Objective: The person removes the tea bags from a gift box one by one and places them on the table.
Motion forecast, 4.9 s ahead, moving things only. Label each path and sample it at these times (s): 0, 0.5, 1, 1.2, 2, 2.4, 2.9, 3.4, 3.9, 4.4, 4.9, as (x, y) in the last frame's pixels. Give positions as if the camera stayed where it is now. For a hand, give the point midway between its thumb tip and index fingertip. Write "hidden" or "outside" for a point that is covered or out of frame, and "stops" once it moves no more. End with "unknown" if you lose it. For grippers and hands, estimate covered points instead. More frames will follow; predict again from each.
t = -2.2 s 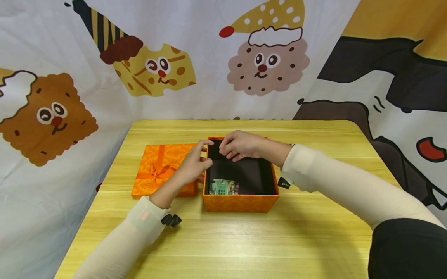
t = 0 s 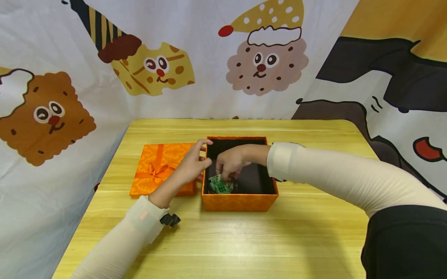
green and black tea bag: (221, 185) (222, 183) (224, 178) (226, 173) (233, 163) (235, 159) (245, 151) (261, 142) (279, 134) (293, 140) (294, 152)
right hand: (222, 181) (218, 181) (217, 173) (219, 172) (226, 157) (229, 149) (241, 138) (261, 126) (282, 120) (295, 127) (295, 141)

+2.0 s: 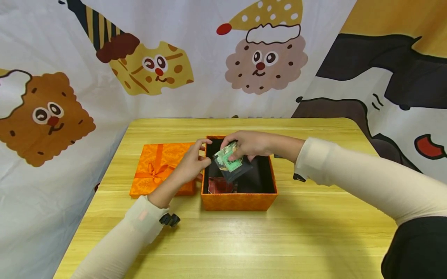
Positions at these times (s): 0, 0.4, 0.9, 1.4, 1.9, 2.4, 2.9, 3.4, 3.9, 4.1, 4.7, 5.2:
green and black tea bag: (232, 162) (234, 158) (244, 150) (260, 141) (278, 133) (292, 138) (294, 151) (291, 164) (289, 172) stops
right hand: (225, 156) (228, 148) (240, 137) (260, 125) (281, 119) (294, 125) (295, 139) (293, 153) (291, 164) (291, 164) (291, 165) (292, 154)

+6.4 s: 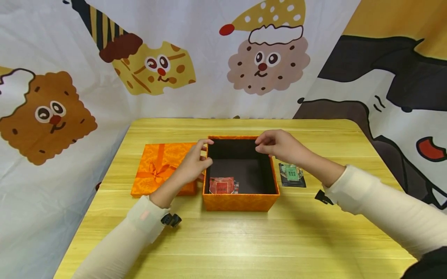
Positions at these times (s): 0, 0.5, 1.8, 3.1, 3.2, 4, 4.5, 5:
red and black tea bag: (222, 186) (222, 186) (222, 186) (219, 186) (220, 185) (230, 175) (234, 167) (245, 160)
right hand: (258, 147) (242, 156) (223, 171) (218, 187) (219, 184) (224, 172) (228, 160) (239, 149)

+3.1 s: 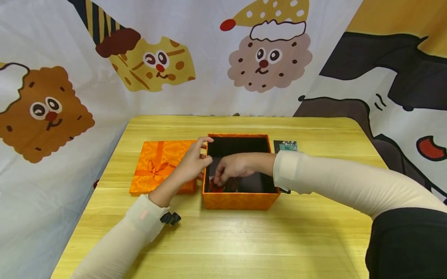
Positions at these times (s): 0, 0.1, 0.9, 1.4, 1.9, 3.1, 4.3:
red and black tea bag: (219, 184) (220, 184) (230, 174) (234, 166) (246, 159) (290, 153) (305, 177)
right hand: (218, 185) (219, 183) (224, 171) (228, 159) (240, 148) (287, 140) (302, 165)

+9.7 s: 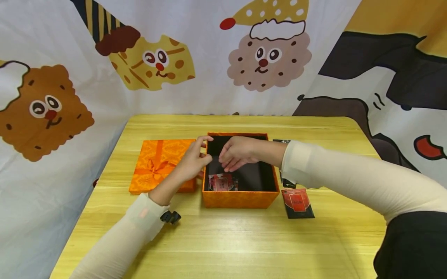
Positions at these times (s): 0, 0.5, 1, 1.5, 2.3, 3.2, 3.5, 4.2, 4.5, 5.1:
pink and black tea bag: (221, 182) (221, 182) (221, 182) (221, 182) (222, 183) (223, 179) (226, 176) (229, 168) (232, 167) (240, 164)
right hand: (221, 161) (216, 162) (212, 159) (214, 168) (219, 177) (223, 183) (225, 176) (225, 159) (229, 159) (238, 154)

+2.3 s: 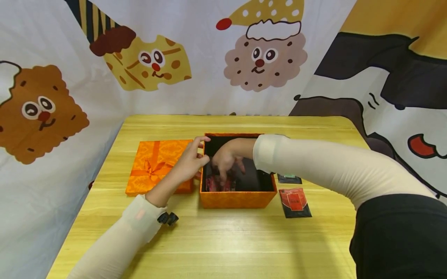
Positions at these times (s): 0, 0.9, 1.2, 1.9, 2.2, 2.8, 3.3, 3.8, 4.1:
pink and black tea bag: (219, 184) (221, 180) (223, 177) (226, 168) (229, 167) (238, 164) (249, 157) (271, 152) (290, 148)
right hand: (217, 177) (221, 183) (223, 176) (222, 160) (226, 160) (235, 154) (247, 147) (270, 141) (286, 135)

